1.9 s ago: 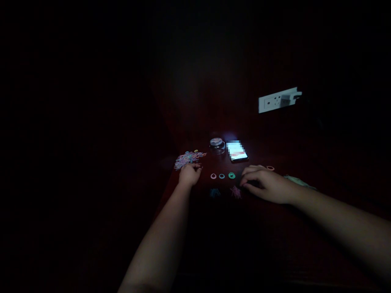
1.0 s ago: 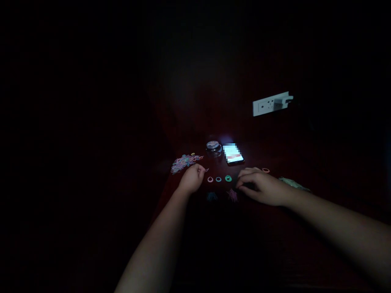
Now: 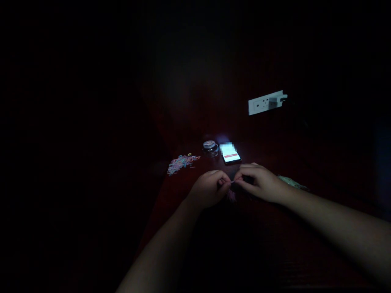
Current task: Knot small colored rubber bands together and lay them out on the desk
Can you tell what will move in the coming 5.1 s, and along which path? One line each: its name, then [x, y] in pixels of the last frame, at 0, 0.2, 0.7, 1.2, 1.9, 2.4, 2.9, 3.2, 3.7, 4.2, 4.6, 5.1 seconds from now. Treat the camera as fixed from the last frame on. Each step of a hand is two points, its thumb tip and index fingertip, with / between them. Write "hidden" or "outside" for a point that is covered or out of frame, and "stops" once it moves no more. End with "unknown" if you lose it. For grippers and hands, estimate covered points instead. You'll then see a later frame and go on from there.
pink rubber band: [232, 181] [232, 181] [232, 184] [231, 189] [233, 189] [230, 190] [230, 189] [232, 187] [233, 185] [232, 185] [230, 190] [230, 191]
left hand: [230, 184]/[230, 184] [229, 183]/[229, 184] [228, 185]/[227, 186] [228, 189]/[230, 191] [227, 190]/[230, 191] [225, 191]/[228, 192] [225, 191]/[227, 189] [229, 188]/[230, 188] [229, 186]/[230, 184] [227, 186]/[227, 185] [228, 190]/[228, 190] [223, 193]/[229, 189]
right hand: [236, 181]/[237, 184] [237, 182]/[237, 184] [237, 184]/[237, 187] [238, 183]/[237, 187] [237, 189]/[236, 192] [238, 185]/[237, 189] [239, 187]/[236, 189] [237, 190]/[233, 187] [236, 186]/[236, 188] [238, 185]/[237, 188] [239, 185]/[237, 188] [241, 194]/[237, 196]

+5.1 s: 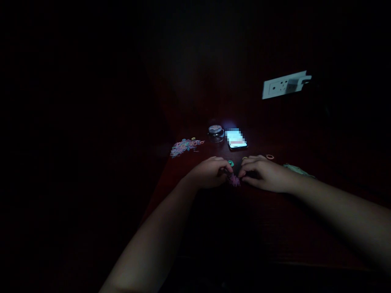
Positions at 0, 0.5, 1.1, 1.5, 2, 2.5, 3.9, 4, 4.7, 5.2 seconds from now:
left hand: [226, 177]/[232, 174] [231, 180]/[234, 174] [228, 178]/[233, 174] [206, 160]/[209, 158] [196, 159]/[198, 153] [196, 158]/[196, 148] [233, 166]/[230, 153] [233, 167]/[233, 153] [233, 168]/[234, 158] [233, 168]/[235, 158]
right hand: [244, 179]/[240, 180] [244, 182]/[239, 183] [244, 181]/[240, 184] [244, 179]/[239, 181] [245, 174]/[238, 178] [248, 167]/[236, 166] [241, 166]/[238, 169] stops

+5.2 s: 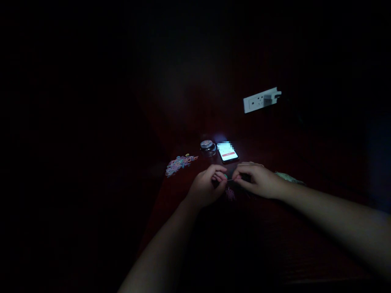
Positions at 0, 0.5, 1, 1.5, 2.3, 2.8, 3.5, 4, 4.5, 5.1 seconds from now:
pink rubber band: [230, 180] [230, 180] [231, 182] [231, 184] [232, 187] [233, 188] [231, 190] [231, 190] [231, 191] hidden
left hand: [226, 182]/[227, 172] [225, 182]/[227, 172] [225, 183]/[228, 179] [225, 186]/[228, 186] [227, 190]/[230, 187] [227, 189]/[229, 189] [226, 189]/[230, 189] [227, 190]/[230, 189] [228, 190]/[231, 189] [197, 173]/[190, 169]

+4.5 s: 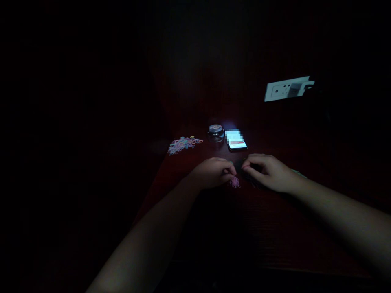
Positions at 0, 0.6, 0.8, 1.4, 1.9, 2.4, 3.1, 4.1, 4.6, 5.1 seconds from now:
blue rubber band: hidden hidden hidden hidden [229, 160] [239, 167] stops
left hand: [232, 176]/[236, 176] [200, 156]/[193, 151] [202, 155]/[194, 149] [203, 154]/[196, 149] [226, 159]/[224, 159] [236, 169]/[235, 162] [237, 170]/[238, 157] stops
right hand: [244, 169]/[243, 172] [243, 169]/[243, 172] [244, 170]/[243, 172] [244, 167]/[243, 170] [243, 167]/[240, 163] [241, 168]/[240, 171] [243, 167]/[242, 169] [245, 166]/[244, 165] [245, 166]/[244, 167] [245, 166]/[246, 170]

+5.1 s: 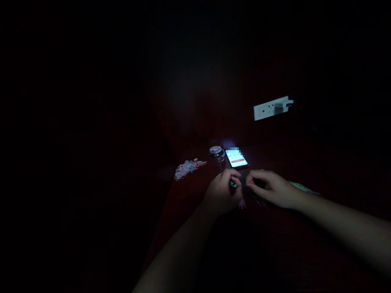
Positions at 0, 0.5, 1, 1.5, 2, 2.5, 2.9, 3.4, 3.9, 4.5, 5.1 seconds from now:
blue rubber band: [244, 186] [243, 185] [243, 185] [212, 185] [215, 203] hidden hidden hidden hidden hidden hidden
left hand: [239, 189]/[240, 177] [239, 189]/[240, 178] [237, 188]/[240, 178] [210, 182]/[208, 175] [213, 205]/[211, 196] [221, 202]/[212, 194] [219, 201]/[214, 196] [217, 198]/[209, 195] [221, 203]/[214, 197] [193, 193]/[192, 195] [197, 180]/[196, 178]

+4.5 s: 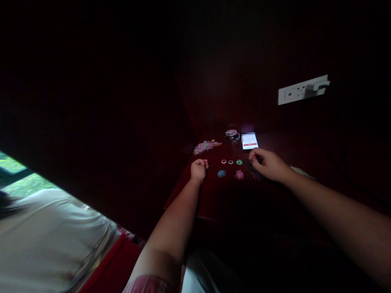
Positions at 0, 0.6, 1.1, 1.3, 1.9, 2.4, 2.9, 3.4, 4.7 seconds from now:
teal rubber band: hidden hidden hidden hidden [214, 157] [215, 157] [225, 155] [239, 163] [243, 161]
left hand: [205, 164]/[204, 165] [211, 156]/[210, 155] [214, 153]/[211, 151] [209, 153]/[209, 152] [212, 157]/[211, 155] [213, 155]/[214, 156] [222, 154]/[223, 152] [236, 162]/[236, 161] [213, 157]/[214, 156]
right hand: [252, 161]/[251, 162] [252, 162]/[253, 163] [252, 162]/[251, 163] [252, 162]/[251, 163] [251, 161]/[251, 163] [249, 164]/[250, 165] [245, 164]/[246, 163] [242, 165]/[242, 167] [246, 163]/[247, 165]

